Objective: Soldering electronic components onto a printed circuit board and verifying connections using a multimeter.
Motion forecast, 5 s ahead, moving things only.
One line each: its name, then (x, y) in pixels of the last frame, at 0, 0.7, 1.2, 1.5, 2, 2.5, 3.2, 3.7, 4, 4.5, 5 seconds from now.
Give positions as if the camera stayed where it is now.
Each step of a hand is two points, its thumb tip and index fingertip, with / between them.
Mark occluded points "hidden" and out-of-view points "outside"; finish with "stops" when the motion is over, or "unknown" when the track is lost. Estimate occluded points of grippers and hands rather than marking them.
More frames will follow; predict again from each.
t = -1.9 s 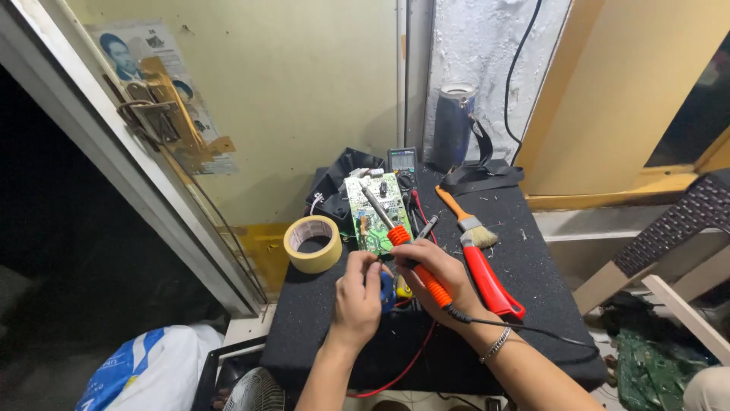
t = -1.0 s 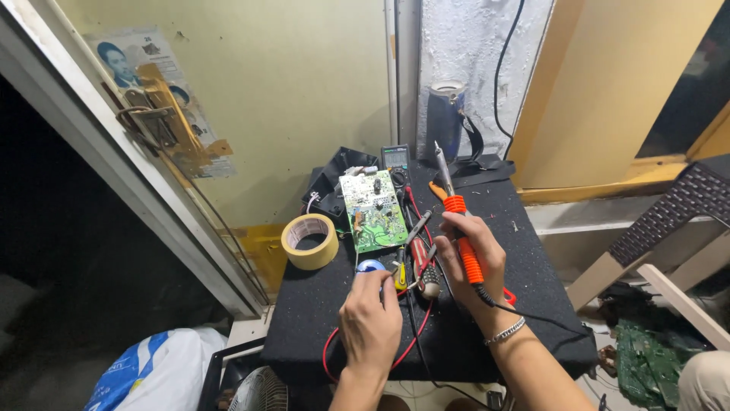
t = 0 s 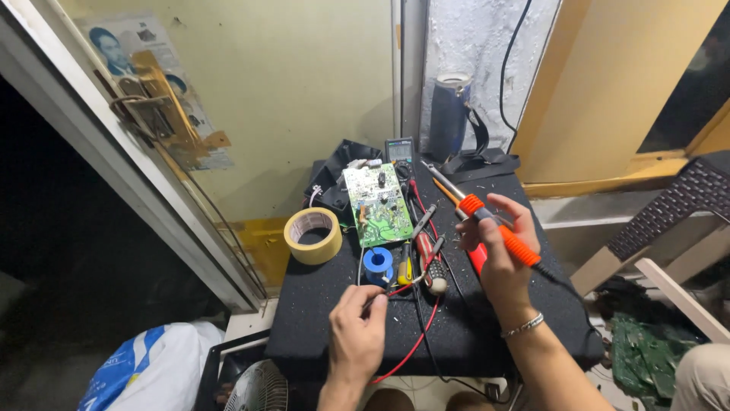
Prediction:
orange soldering iron: (477, 212) (499, 260) (488, 268) stops
right hand: (485, 220)/(490, 202) (520, 250)/(505, 259) (503, 258)/(491, 263) (503, 258)/(492, 265) (502, 260)/(492, 265) stops

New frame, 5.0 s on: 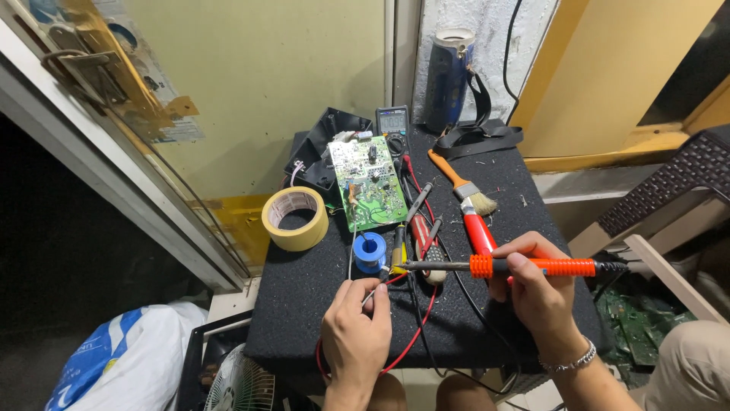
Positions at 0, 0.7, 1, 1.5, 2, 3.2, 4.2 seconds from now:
orange soldering iron: (494, 266) (501, 259) (509, 251) (503, 242) (417, 240) (522, 150) (526, 152)
blue solder spool: (368, 251) (368, 251) (368, 251) (368, 251) (368, 251) (499, 179) (504, 174)
thin white wire with connector: (349, 272) (349, 272) (350, 274) (352, 273) (344, 275) (278, 144) (368, 187)
left hand: (379, 290)/(380, 291) (376, 289)/(378, 289) (371, 291)/(374, 288) (362, 288)/(364, 285) (339, 290)/(345, 285) (274, 156)/(276, 157) (372, 193)/(370, 198)
right hand: (512, 257)/(498, 259) (521, 251)/(504, 254) (531, 246)/(514, 247) (513, 260)/(508, 236) (407, 274)/(397, 243) (499, 181)/(511, 134) (531, 173)/(525, 148)

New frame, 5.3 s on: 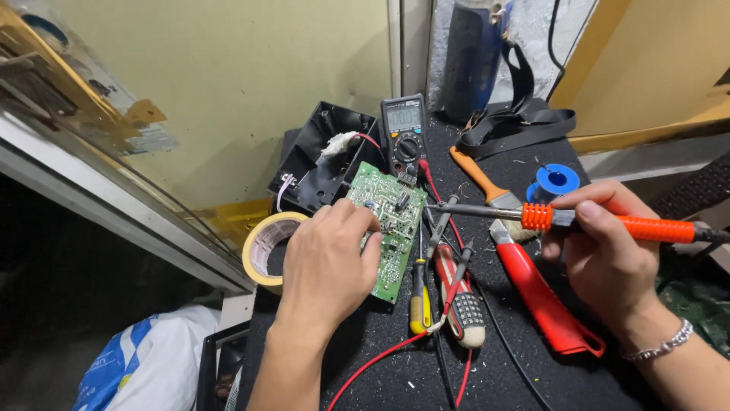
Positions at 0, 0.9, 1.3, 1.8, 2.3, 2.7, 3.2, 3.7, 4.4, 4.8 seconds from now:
orange soldering iron: (552, 218) (557, 198) (565, 194) (554, 197) (558, 198) (570, 197) (542, 202) (546, 208) (553, 240) (545, 244)
green circuit board: (378, 232) (378, 229) (421, 275) (414, 269) (418, 265) stops
thin white wire with connector: hidden (337, 186) (401, 219) (366, 216) (375, 200) (383, 185) (303, 261) (313, 275) stops
left hand: (376, 235)/(370, 236) (340, 203)/(340, 200) (397, 223)/(390, 220) (376, 211)/(373, 214) (376, 212)/(370, 213) (377, 199)/(379, 194) (411, 211)/(408, 209) (414, 214)/(413, 204) (406, 208)/(406, 207) (405, 212)/(404, 211)
right hand: (582, 208)/(560, 212) (570, 218)/(567, 185) (576, 217)/(575, 185) (563, 224)/(560, 192) (569, 224)/(564, 193) (575, 218)/(573, 191) (552, 223)/(546, 196) (564, 224)/(552, 200) (582, 236)/(558, 230) (570, 239)/(548, 236)

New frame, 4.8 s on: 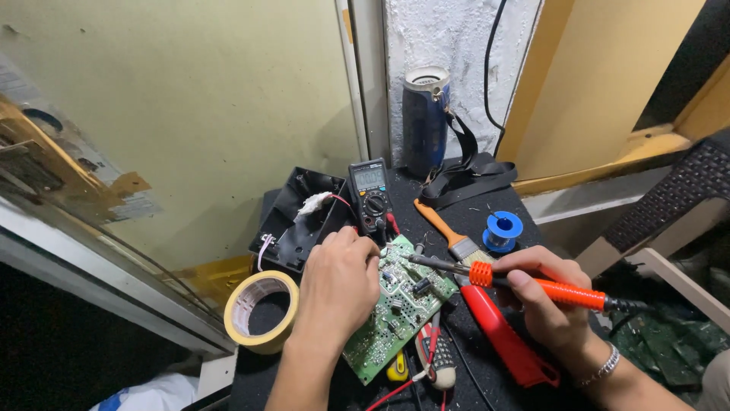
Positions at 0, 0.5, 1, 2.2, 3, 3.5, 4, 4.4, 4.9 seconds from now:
orange soldering iron: (494, 277) (490, 276) (493, 273) (490, 279) (487, 279) (485, 280) (484, 283) (482, 284) (479, 288)
right hand: (513, 272)/(496, 270) (509, 275)/(493, 270) (512, 268)/(496, 266) (509, 274)/(492, 272) (505, 276)/(490, 273) (504, 278)/(489, 275) (502, 281)/(487, 280) (499, 283)/(485, 282) (492, 292)/(480, 285)

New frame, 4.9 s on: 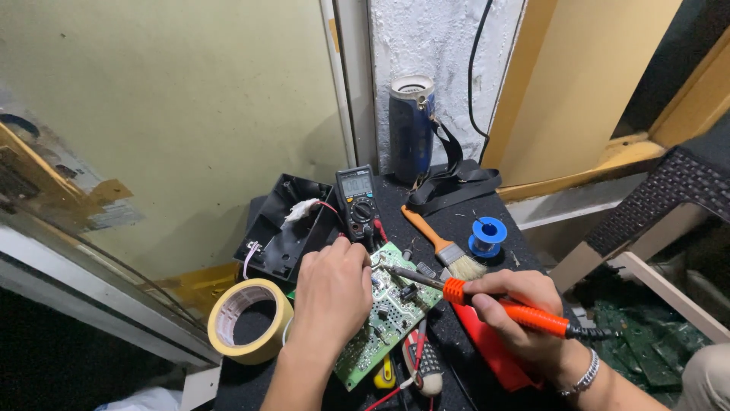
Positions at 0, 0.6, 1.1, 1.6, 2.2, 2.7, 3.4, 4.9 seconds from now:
left hand: (367, 268)/(364, 268) (368, 266)/(365, 269) (367, 265)/(365, 269) (352, 265)/(352, 261) (366, 267)/(360, 266) stops

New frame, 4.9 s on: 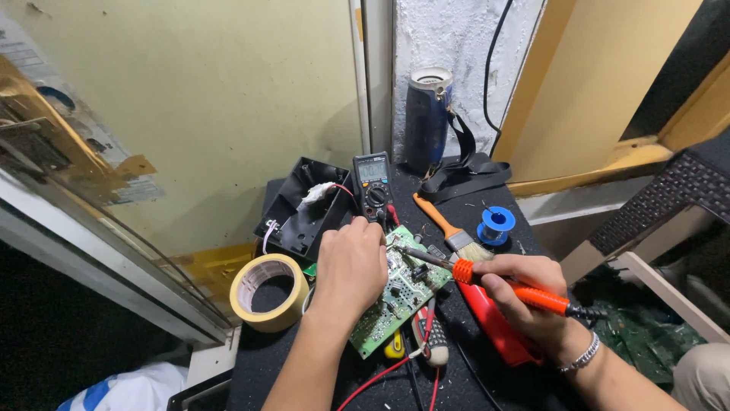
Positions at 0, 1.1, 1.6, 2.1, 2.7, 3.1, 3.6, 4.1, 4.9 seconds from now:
orange soldering iron: (474, 275) (478, 275) (492, 267) (485, 268) (485, 268) (477, 270) (488, 257) (494, 202) (569, 259)
thin white wire with connector: (306, 300) (306, 301) (306, 301) (305, 299) (305, 299) (305, 299) hidden hidden (322, 338)
left hand: (381, 243)/(379, 245) (381, 244)/(379, 245) (381, 243)/(380, 244) (380, 242)/(379, 244) (381, 243)/(380, 245) (379, 242)/(380, 244) (385, 239)/(379, 237) (386, 232)/(378, 225) (284, 390)/(287, 390)
right hand: (487, 279)/(477, 271) (492, 276)/(481, 272) (510, 266)/(497, 264) (502, 268)/(491, 265) (500, 267)/(488, 265) (490, 271)/(480, 266) (458, 256)/(447, 252) (465, 257)/(464, 240) (544, 273)/(549, 249)

